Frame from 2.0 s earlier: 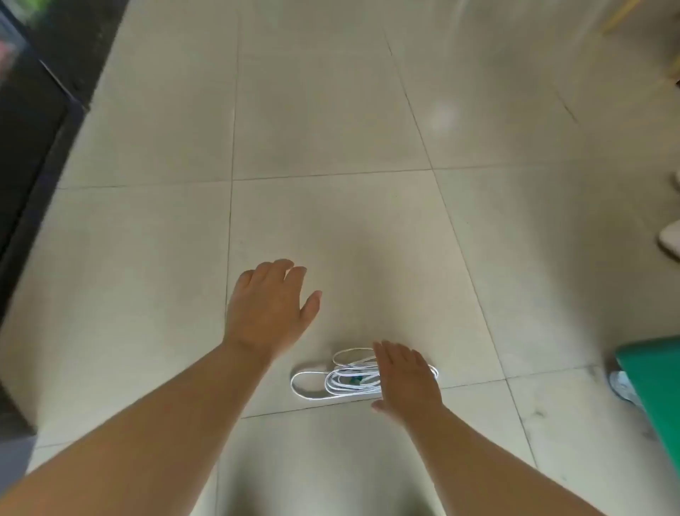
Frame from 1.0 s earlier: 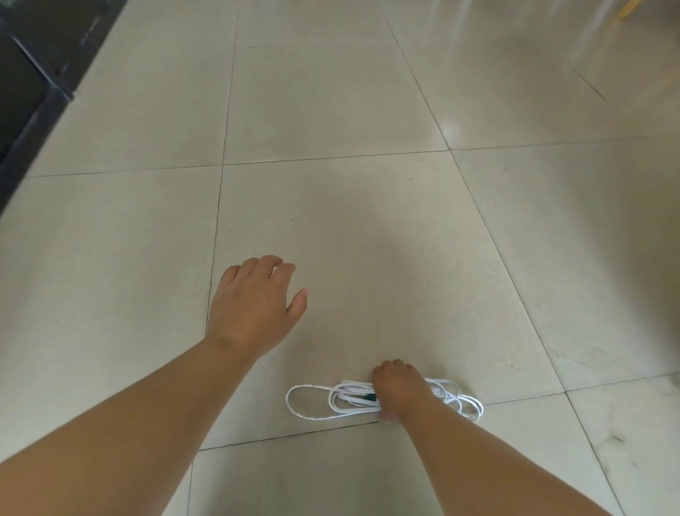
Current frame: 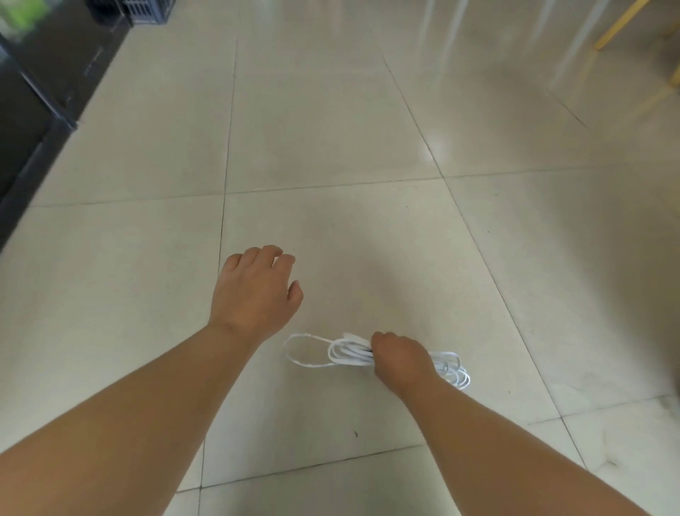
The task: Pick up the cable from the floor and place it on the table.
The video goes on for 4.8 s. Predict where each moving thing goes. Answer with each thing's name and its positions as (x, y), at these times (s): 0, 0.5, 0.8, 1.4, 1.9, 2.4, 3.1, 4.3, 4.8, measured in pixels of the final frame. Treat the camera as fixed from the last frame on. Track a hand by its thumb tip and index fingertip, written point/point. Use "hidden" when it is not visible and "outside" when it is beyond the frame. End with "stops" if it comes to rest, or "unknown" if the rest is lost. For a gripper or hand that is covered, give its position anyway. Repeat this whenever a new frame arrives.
white cable with green connector: (374, 354) outside hidden hidden outside outside outside outside outside
right hand: (384, 347)/(378, 343) outside unknown

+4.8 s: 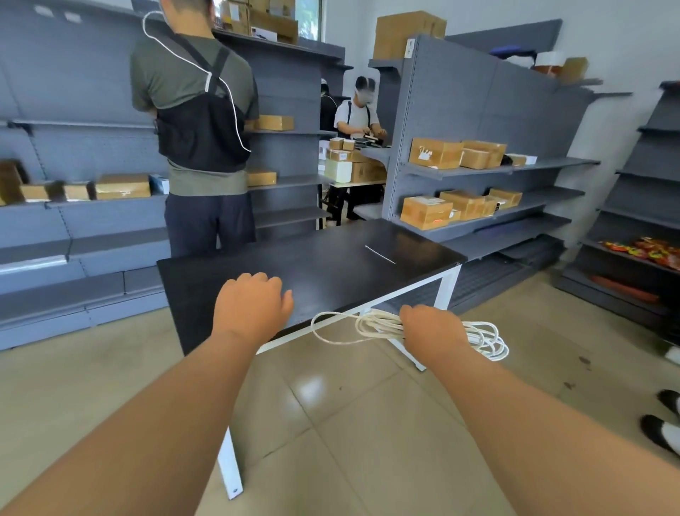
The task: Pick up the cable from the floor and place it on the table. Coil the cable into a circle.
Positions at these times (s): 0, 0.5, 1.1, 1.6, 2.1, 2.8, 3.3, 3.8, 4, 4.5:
white cable with green connector: (404, 329) (375, 274) (322, 246) (296, 263) (296, 263) (289, 266) (288, 271) (290, 271) (291, 267) (295, 240)
left hand: (284, 286)/(267, 299) (292, 238)/(280, 247) (268, 218)/(258, 226) (253, 213)/(243, 220) (262, 219)/(252, 226) (255, 249)/(248, 258) (255, 255)/(248, 263) (255, 255)/(248, 263) (258, 248)/(250, 256) (266, 194)/(260, 202)
right hand: (414, 326)/(404, 316) (380, 272)/(376, 263) (332, 237)/(326, 234) (300, 235)/(286, 213) (309, 234)/(302, 222) (292, 266)/(291, 266) (296, 267)/(291, 270) (300, 269)/(295, 271) (299, 263)/(297, 265) (293, 208)/(295, 205)

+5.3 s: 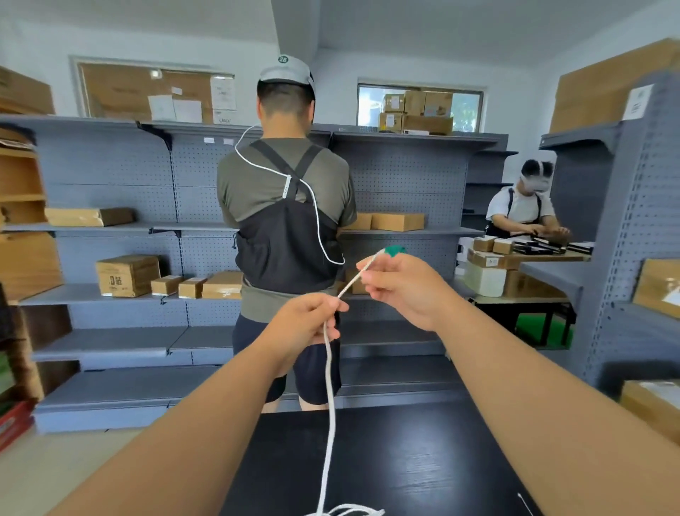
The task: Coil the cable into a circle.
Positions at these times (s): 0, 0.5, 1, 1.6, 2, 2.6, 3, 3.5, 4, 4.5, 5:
white cable with green connector: (330, 410) (317, 422) (332, 399) (340, 395) (329, 403) (319, 408) (323, 405) (322, 406) (328, 410) (332, 410) (341, 404)
left hand: (335, 299)/(350, 310) (349, 310)/(348, 316) (333, 292)/(348, 313) (343, 317)/(350, 320) (327, 297)/(335, 301) (338, 307)/(338, 312) (338, 310)/(340, 314) (338, 318)/(336, 320) (346, 314)/(340, 318) (345, 311)/(342, 314) (341, 301)/(345, 307)
right hand: (361, 277)/(355, 269) (373, 322)/(370, 329) (361, 287)/(358, 286) (375, 276)/(372, 274) (369, 303)/(366, 301) (358, 305)/(356, 308) (349, 308)/(342, 311) (344, 316)/(340, 321) (349, 313)/(345, 316) (347, 313)/(346, 316) (356, 299)/(353, 300)

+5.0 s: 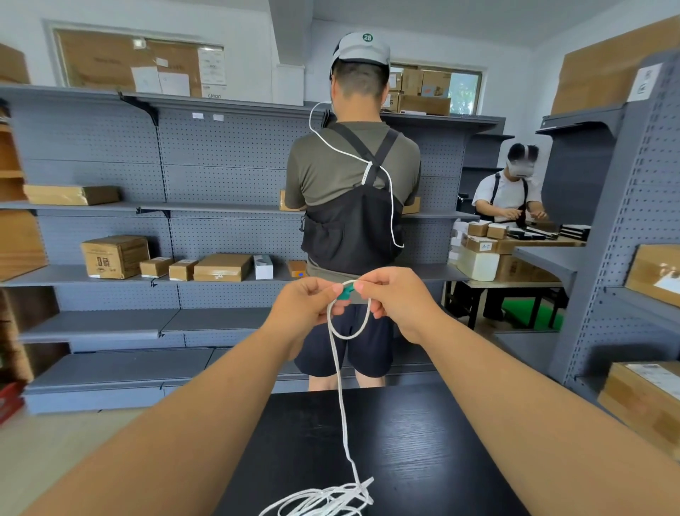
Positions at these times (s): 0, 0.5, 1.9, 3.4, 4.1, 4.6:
white cable with green connector: (340, 388) (340, 379) (330, 361) (322, 335) (354, 293) (348, 297)
left hand: (339, 284)/(344, 291) (339, 289)/(350, 297) (338, 278)/(343, 293) (333, 282)/(344, 309) (335, 285)/(354, 291) (339, 282)/(353, 290)
right hand: (355, 282)/(353, 283) (378, 265)/(373, 263) (374, 267)/(371, 267) (372, 274)/(369, 273) (392, 273)/(388, 272) (373, 288)/(369, 285)

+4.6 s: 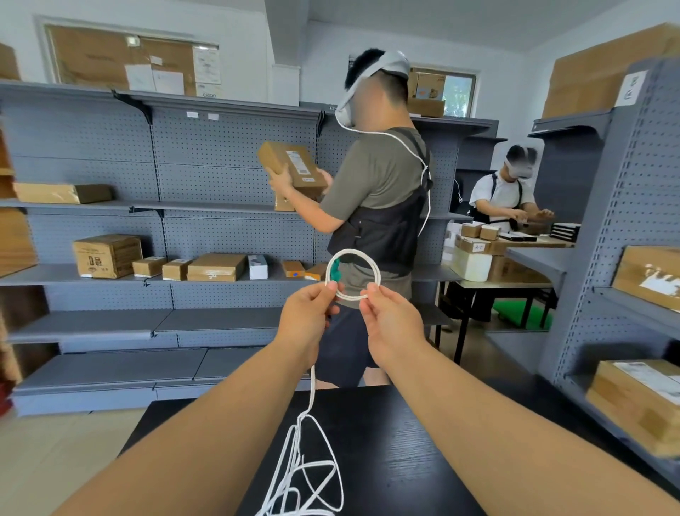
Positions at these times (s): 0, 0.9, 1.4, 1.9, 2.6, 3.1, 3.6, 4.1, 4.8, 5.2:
white cable with green connector: (342, 296) (332, 327) (344, 309) (337, 317) (338, 324) (336, 327) (335, 331) (348, 294) (341, 301) (371, 261)
left hand: (333, 281)/(346, 288) (330, 293)/(331, 313) (330, 282)/(346, 294) (323, 285)/(324, 302) (324, 294)/(338, 310) (322, 296)/(325, 312) (328, 301)/(329, 318) (329, 268)/(343, 284) (329, 264)/(331, 292) (314, 279)/(329, 295)
right hand: (367, 286)/(362, 284) (352, 280)/(348, 289) (378, 281)/(368, 279) (359, 301)/(357, 293) (361, 291)/(354, 300) (360, 298)/(357, 298) (353, 295)/(350, 311) (378, 269)/(367, 275) (359, 268)/(354, 279) (399, 243)/(388, 245)

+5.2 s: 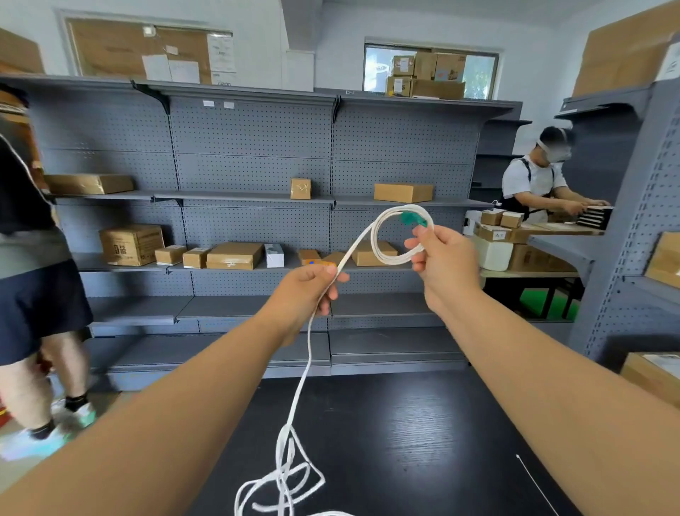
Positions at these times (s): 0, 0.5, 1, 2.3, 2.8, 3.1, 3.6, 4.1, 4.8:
white cable with green connector: (391, 247) (381, 258) (360, 271) (354, 306) (352, 315) (352, 314) (352, 315) (355, 311) (359, 322)
left hand: (333, 265)/(348, 280) (355, 250)/(369, 270) (340, 248)/(345, 266) (339, 284)/(344, 302) (345, 291)/(341, 306) (340, 293)/(334, 308) (344, 293)/(339, 301) (336, 285)/(335, 297) (341, 283)/(350, 307)
right hand: (420, 228)/(409, 230) (407, 250)/(394, 248) (373, 268)/(367, 270) (369, 280)/(370, 288) (364, 287)/(365, 291) (366, 285)/(364, 290) (367, 282)/(370, 285) (370, 284)/(366, 281) (367, 301)/(372, 310)

